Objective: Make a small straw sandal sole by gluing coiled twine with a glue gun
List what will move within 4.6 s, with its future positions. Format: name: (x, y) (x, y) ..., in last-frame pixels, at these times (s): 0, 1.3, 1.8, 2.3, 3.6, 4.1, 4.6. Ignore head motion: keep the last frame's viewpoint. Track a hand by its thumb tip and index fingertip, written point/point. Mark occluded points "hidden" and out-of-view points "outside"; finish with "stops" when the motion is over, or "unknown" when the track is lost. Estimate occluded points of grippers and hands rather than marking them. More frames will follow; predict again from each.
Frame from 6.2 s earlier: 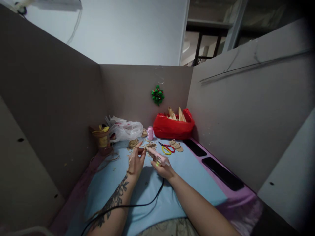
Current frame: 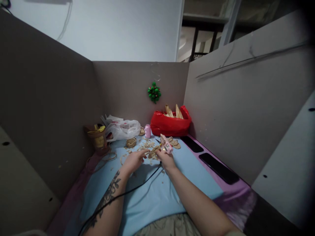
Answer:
left hand: (140, 159)/(149, 151) (140, 159)/(149, 151) (141, 159)/(149, 151) (141, 159)/(149, 151) (143, 159)/(149, 150) (143, 159)/(150, 150) (146, 157)/(150, 153)

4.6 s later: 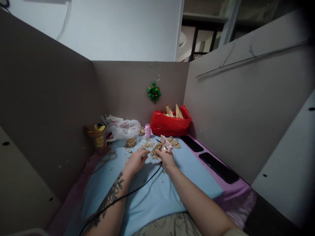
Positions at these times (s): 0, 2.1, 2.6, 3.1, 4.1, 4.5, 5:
pink hot glue gun: (167, 146) (168, 150) (167, 149) (165, 148) (162, 149) stops
small straw sandal sole with trailing twine: (156, 151) (158, 148) (154, 147) (149, 149) (153, 157) stops
left hand: (146, 156)/(150, 152) (155, 156)/(155, 161) (149, 149)/(150, 152) (148, 149)/(147, 150) (153, 155)/(151, 156) (152, 153)/(148, 158) (152, 154)/(149, 158)

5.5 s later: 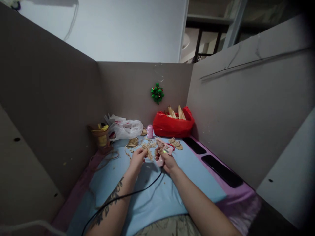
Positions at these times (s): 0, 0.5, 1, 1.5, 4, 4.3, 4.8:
pink hot glue gun: (166, 149) (161, 154) (161, 155) (161, 155) (165, 151) (165, 151) (168, 150)
small straw sandal sole with trailing twine: (150, 154) (144, 151) (144, 152) (145, 151) (153, 161) stops
left hand: (148, 150)/(145, 155) (143, 147)/(140, 152) (144, 147)/(140, 153) (144, 147)/(140, 152) (155, 157)/(152, 161) (155, 156)/(153, 160) (152, 154)/(149, 158)
right hand: (158, 150)/(158, 150) (153, 158)/(154, 159) (152, 159)/(154, 159) (153, 159)/(154, 158) (155, 154)/(158, 150) (155, 153)/(157, 151) (157, 151)/(159, 149)

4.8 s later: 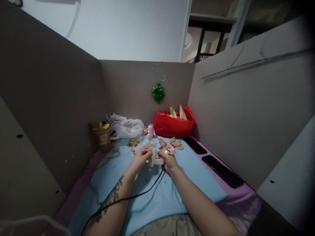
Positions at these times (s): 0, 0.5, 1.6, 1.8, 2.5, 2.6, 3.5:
small straw sandal sole with trailing twine: (152, 159) (146, 151) (153, 160) stops
left hand: (153, 153)/(150, 157) (144, 146)/(143, 151) (152, 155)/(153, 159) stops

